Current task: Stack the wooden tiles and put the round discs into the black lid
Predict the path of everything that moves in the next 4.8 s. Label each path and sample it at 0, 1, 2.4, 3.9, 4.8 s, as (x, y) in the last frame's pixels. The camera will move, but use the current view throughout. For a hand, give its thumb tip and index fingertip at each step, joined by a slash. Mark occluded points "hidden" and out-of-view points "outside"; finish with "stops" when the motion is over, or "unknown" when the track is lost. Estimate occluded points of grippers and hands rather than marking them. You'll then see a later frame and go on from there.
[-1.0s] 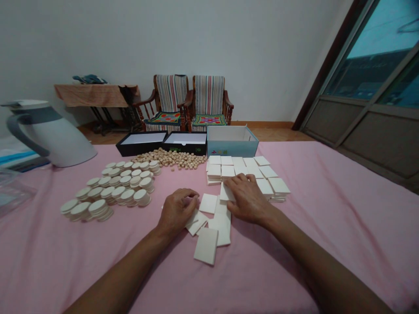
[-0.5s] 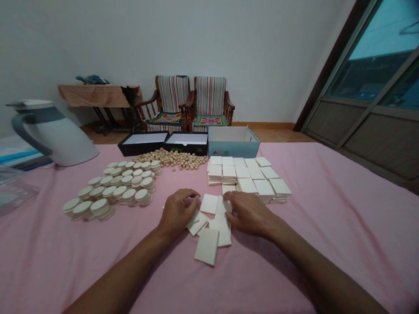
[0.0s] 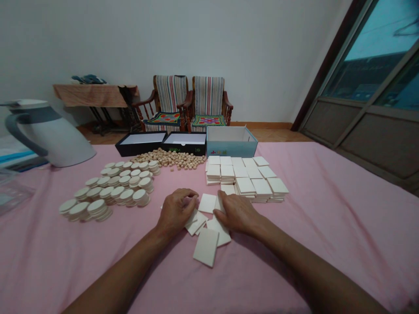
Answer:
square wooden tile: (208, 203) (208, 203) (208, 203) (205, 202) (219, 194)
square wooden tile: (219, 205) (220, 210) (226, 188) (226, 188) hidden
left hand: (195, 199)/(198, 199) (193, 196)/(195, 196) (195, 196)/(197, 198) (195, 196)/(197, 198) (192, 191)/(191, 194)
right hand: (217, 210)/(220, 201) (226, 221)/(226, 211) (225, 208)/(224, 217) (205, 213)/(206, 202) (217, 204)/(211, 198)

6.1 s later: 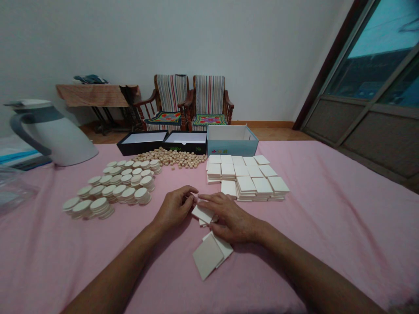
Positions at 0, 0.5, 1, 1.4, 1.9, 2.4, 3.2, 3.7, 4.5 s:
square wooden tile: (203, 212) (216, 203) (229, 187) (229, 184) (229, 184) hidden hidden hidden hidden
square wooden tile: (203, 222) (203, 222) (203, 222) (208, 216) (213, 206) (228, 187) (231, 185) stops
left hand: (195, 197)/(199, 194) (193, 195)/(196, 191) (195, 197)/(199, 195) (195, 198)/(199, 197) (195, 197)/(199, 197) (197, 197)/(201, 197) (227, 202)/(233, 201) (215, 198)/(220, 179) (194, 180)/(196, 167)
right hand: (213, 226)/(196, 203) (215, 216)/(211, 197) (228, 191)/(229, 181) (212, 229)/(205, 210) (215, 217)/(210, 198) (235, 187)/(230, 175) (240, 196)/(238, 202) (243, 187)/(240, 192) (212, 222)/(210, 219)

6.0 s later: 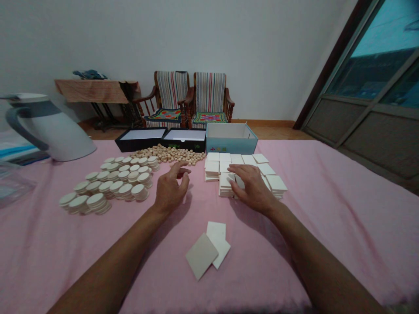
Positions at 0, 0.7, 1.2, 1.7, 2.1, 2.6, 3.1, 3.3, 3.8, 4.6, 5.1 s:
darker square wooden tile: (202, 256) (202, 256) (216, 211) (215, 216) (223, 216) (222, 212) (245, 163) (242, 167) (246, 177) stops
square wooden tile: hidden (181, 198) (197, 201) (196, 203) (200, 200) (202, 200) (201, 200) (201, 200) (201, 200) (213, 185) (228, 177)
left hand: (187, 174)/(189, 165) (180, 200)/(180, 194) (202, 195)/(198, 189) (194, 215)/(205, 197) (201, 211)/(207, 192) (201, 209)/(204, 194) (197, 211)/(204, 194) (198, 211)/(203, 195) (198, 212)/(204, 196) (209, 196)/(213, 178) (224, 184)/(226, 171)
right hand: (232, 183)/(227, 172) (216, 275)/(191, 244) (212, 215)/(222, 207) (227, 225)/(205, 212) (230, 227)/(218, 215) (223, 230)/(213, 203) (243, 172)/(243, 159) (240, 177)/(239, 163) (248, 187)/(244, 171) (260, 161)/(258, 161) (261, 164)/(258, 164)

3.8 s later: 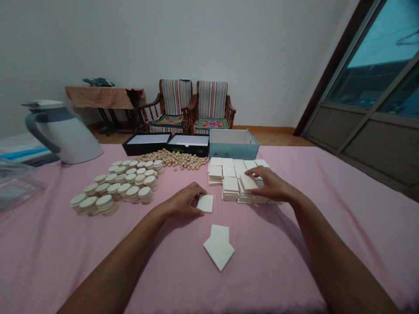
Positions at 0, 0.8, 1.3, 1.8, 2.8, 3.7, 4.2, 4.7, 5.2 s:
square wooden tile: (205, 203) (217, 188) (231, 181) stops
square wooden tile: (219, 250) (219, 250) (219, 250) (219, 250) (264, 185) stops
square wooden tile: (220, 233) (220, 233) (220, 233) (220, 233) (220, 233) (243, 200) (276, 185) stops
left hand: (202, 214)/(207, 199) (213, 199)/(217, 182) (227, 188)/(229, 175) (209, 186)/(206, 193) (209, 189)/(206, 195) (208, 189)/(206, 195) (206, 189)/(206, 195) (222, 199)/(227, 186) (223, 201)/(230, 186)
right hand: (251, 191)/(246, 176) (262, 166)/(260, 166) (263, 169)/(259, 169) (237, 237)/(220, 218) (268, 192)/(259, 175) (248, 214)/(235, 192) (280, 192)/(270, 175) (287, 184)/(280, 180) (276, 187)/(270, 179)

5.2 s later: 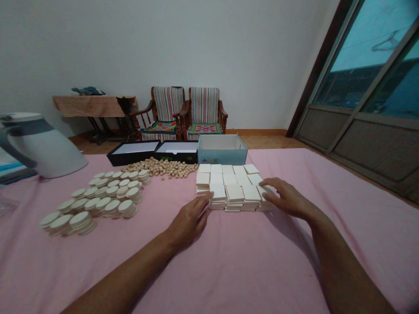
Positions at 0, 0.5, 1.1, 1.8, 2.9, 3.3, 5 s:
left hand: (209, 211)/(216, 196) (209, 212)/(214, 194) (197, 203)/(194, 180) (210, 187)/(206, 174) (212, 188)/(208, 170) (176, 213)/(186, 209) (169, 225)/(179, 227)
right hand: (264, 193)/(258, 185) (262, 185)/(262, 194) (263, 180)/(261, 183) (258, 180)/(255, 185) (258, 181)/(255, 185) (265, 176)/(263, 171) unknown

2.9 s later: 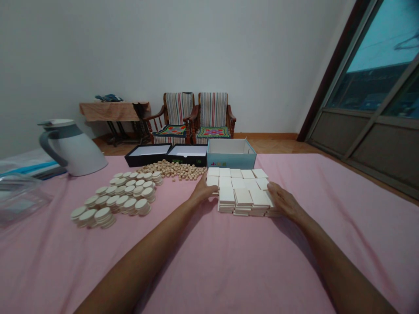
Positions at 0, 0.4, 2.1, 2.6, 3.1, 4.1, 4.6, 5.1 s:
left hand: (221, 191)/(217, 173) (187, 213)/(196, 209) (180, 224)/(190, 227) (180, 227)/(189, 229) (142, 233)/(157, 232) (125, 161)/(126, 157) unknown
right hand: (268, 186)/(264, 190) (274, 181)/(273, 176) unknown

